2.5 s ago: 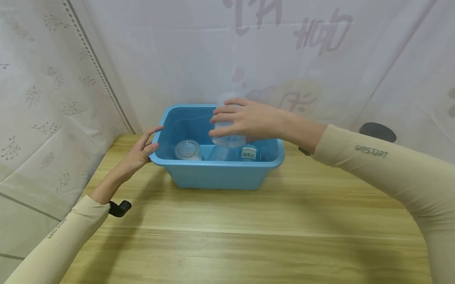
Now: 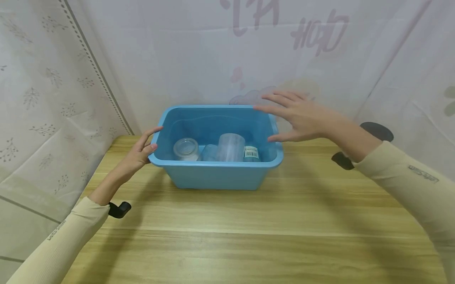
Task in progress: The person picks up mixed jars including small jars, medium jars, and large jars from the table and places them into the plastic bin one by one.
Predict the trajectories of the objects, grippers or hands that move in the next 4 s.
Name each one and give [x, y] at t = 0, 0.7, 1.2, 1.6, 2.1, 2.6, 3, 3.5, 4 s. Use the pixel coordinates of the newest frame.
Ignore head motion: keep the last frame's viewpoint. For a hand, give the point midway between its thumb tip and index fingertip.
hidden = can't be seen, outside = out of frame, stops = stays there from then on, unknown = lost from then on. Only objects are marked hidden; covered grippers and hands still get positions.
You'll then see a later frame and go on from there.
right hand: [271, 124] [287, 119] [302, 119] unknown

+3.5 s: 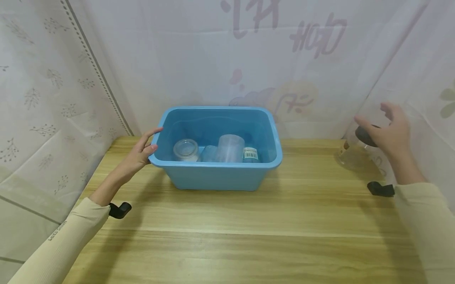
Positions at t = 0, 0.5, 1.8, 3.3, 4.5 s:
clear jar with black lid: [361, 147] [361, 147] [363, 147] [359, 139] [351, 120]
right hand: [381, 110] [384, 120] [380, 135] [373, 127] [361, 109]

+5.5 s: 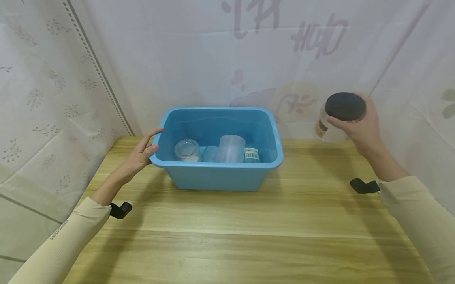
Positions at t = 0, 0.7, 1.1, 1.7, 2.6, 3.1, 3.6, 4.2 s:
clear jar with black lid: [339, 118] [332, 115] [326, 111] [320, 106] [305, 97] [294, 96] [281, 98] [266, 100]
right hand: [349, 107] [342, 103] [333, 100] [325, 96] [307, 94] [297, 98] [283, 102] [267, 107]

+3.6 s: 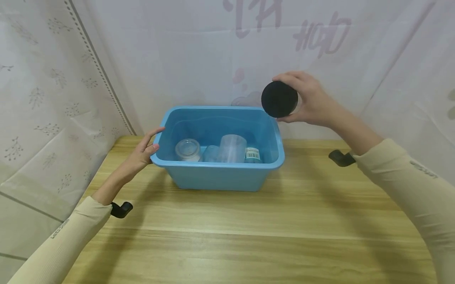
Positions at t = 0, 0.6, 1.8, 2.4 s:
clear jar with black lid: [282, 98] [267, 100] [231, 116] [220, 119]
right hand: [285, 101] [268, 107] [235, 137] [224, 141]

